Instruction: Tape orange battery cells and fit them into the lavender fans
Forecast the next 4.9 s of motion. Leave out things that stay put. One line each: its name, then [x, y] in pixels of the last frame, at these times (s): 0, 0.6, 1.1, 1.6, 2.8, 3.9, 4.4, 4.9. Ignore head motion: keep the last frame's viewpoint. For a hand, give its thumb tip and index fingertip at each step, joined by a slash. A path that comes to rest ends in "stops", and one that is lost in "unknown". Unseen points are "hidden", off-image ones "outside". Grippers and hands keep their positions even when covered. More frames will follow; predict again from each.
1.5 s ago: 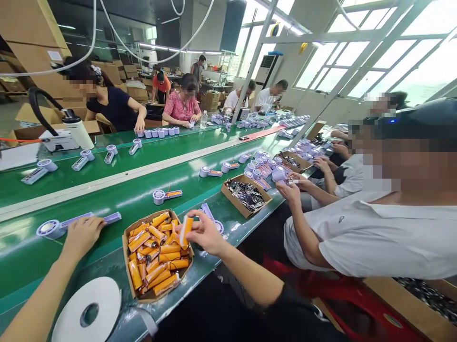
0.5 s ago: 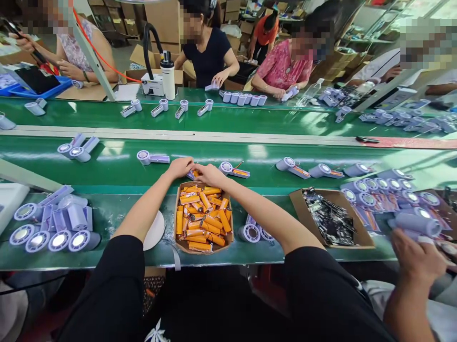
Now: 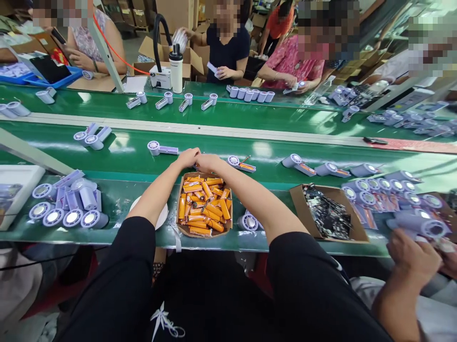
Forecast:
white tape roll: [159, 217] [150, 211] [152, 190] [166, 201] [187, 200] [158, 213] [164, 217] [164, 217]
lavender handheld fan: [219, 162] [251, 155] stops
lavender handheld fan: [161, 149] [161, 149] [161, 149] [161, 149] [161, 149] [161, 149] [202, 152] [206, 153]
orange battery cell: hidden hidden hidden [213, 209] [219, 195] [295, 182] [278, 216] [231, 155]
left hand: [201, 155]/[201, 156] [150, 232]/[151, 215] [154, 214]/[153, 196] [161, 220]/[165, 204] [167, 216]/[185, 206] [162, 241]/[163, 222] [199, 156]/[200, 152] [204, 150]/[203, 150]
right hand: [199, 170]/[199, 166] [206, 173]/[205, 168] [174, 267]/[187, 271] [210, 212]/[208, 206] [213, 198]/[208, 182] [295, 183]/[290, 173] [274, 217]/[277, 204] [222, 159]/[225, 150]

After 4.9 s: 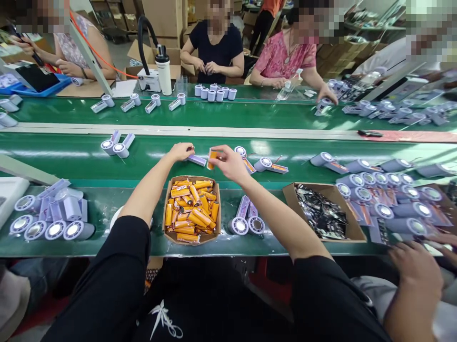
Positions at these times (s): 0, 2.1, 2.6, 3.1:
white tape roll: [116, 219] hidden [130, 221] [127, 209]
lavender handheld fan: [192, 157] [218, 153] [213, 163] [213, 163]
orange battery cell: [213, 159] hidden [219, 169] [219, 169]
left hand: [193, 154]/[192, 154] [219, 146]/[206, 142] [130, 248]/[131, 227] [143, 229]/[132, 214]
right hand: [207, 163]/[210, 153] [217, 149]/[227, 152] [209, 257]/[209, 268] [160, 285]/[163, 267]

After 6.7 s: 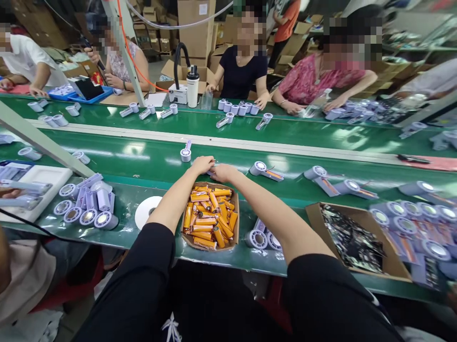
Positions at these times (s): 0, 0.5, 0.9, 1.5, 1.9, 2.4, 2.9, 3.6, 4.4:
white tape roll: [148, 213] [154, 216] [157, 214] [172, 211] [187, 209] [194, 213] [196, 213] [190, 218] [155, 212]
lavender handheld fan: [212, 170] [217, 172] [283, 183] stops
orange battery cell: [225, 172] [225, 176] [237, 178] [292, 187] stops
orange battery cell: hidden hidden hidden [222, 218] [232, 215] [226, 210] [223, 214] [254, 220] [300, 248]
left hand: [213, 165]/[213, 166] [171, 207]/[173, 201] [155, 232]/[158, 215] unknown
right hand: [211, 177]/[210, 174] [219, 177]/[222, 177] [209, 184]/[209, 181] [205, 223]/[209, 218] [221, 213]/[227, 206] [219, 203]/[217, 196] [213, 219]/[211, 202] [246, 218]/[256, 209] [290, 245]/[288, 228]

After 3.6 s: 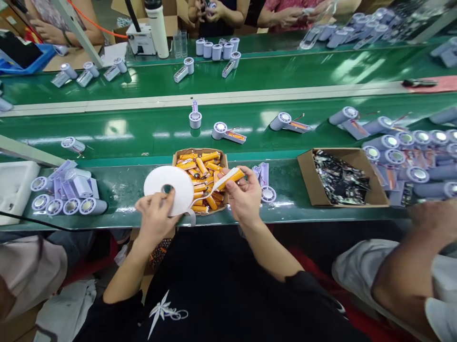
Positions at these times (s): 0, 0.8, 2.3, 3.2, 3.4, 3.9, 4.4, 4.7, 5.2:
white tape roll: [169, 190] [134, 191] [134, 191] [134, 191] [134, 191] [134, 191] [136, 187] [141, 178] [131, 182]
lavender handheld fan: [195, 116] [195, 116] [200, 137] [208, 138] [210, 139] [214, 140] [220, 137] stops
orange battery cell: [231, 178] [308, 195] [234, 218] [214, 133] [214, 138] [220, 138] [230, 136] stops
left hand: [179, 206]/[172, 190] [167, 155]/[163, 144] [206, 143]/[201, 143] [214, 132]/[211, 129] [217, 132]/[214, 129] [217, 128]/[218, 124] [148, 203]/[146, 188] [149, 202]/[143, 185] [147, 202]/[138, 185]
right hand: [231, 177]/[242, 167] [278, 195]/[276, 179] [223, 205]/[219, 185] [212, 140]/[210, 132] [215, 146]/[213, 139] [216, 142]/[214, 138] [269, 212]/[266, 226] [192, 221]/[189, 209] [195, 192]/[191, 186]

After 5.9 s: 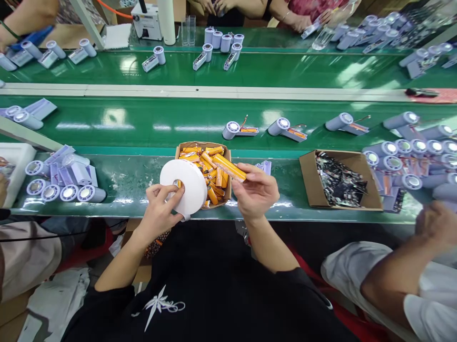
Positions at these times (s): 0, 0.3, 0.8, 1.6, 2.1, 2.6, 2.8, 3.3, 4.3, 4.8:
white tape roll: [183, 186] [184, 186] [151, 171] [169, 185] [182, 185] [153, 179] [153, 181] [152, 185] stops
orange battery cell: [230, 167] [221, 178] [212, 194] [218, 182] [218, 186] [256, 159] [245, 181] [228, 191] [267, 201] [251, 194]
lavender handheld fan: hidden hidden hidden hidden hidden hidden hidden [69, 182] [135, 143] [139, 148]
left hand: [178, 205]/[185, 188] [176, 203]/[189, 192] [159, 193]/[154, 176] [164, 202]/[175, 188] [174, 200]/[190, 188] [160, 201]/[160, 184] [157, 200]/[153, 182] [104, 177]/[87, 173] [142, 150]/[142, 148] [141, 154]/[143, 151]
right hand: [230, 182]/[242, 177] [217, 196]/[215, 182] [201, 195]/[196, 186] [201, 196]/[205, 172] [201, 197]/[201, 174] [256, 156]/[253, 144] [240, 178]/[231, 175] [226, 194]/[231, 177] [260, 206]/[268, 194] unknown

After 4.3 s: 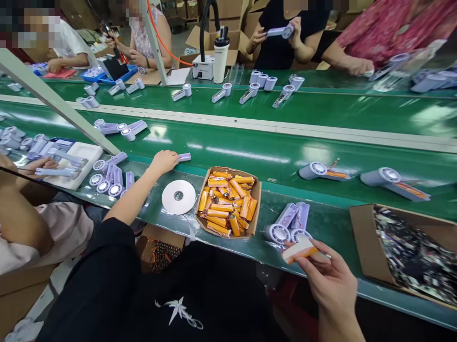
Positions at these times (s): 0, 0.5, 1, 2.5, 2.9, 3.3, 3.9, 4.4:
white tape roll: [179, 197] [179, 197] [179, 197] [179, 197] [177, 195] [186, 198] [194, 201] [207, 211]
orange battery cell: [301, 251] [282, 238] [264, 225] [236, 160] [246, 164] stops
lavender handheld fan: [176, 159] [178, 163] hidden [229, 155] [237, 158] stops
orange battery cell: hidden hidden hidden hidden hidden [250, 201] [228, 212] [248, 199]

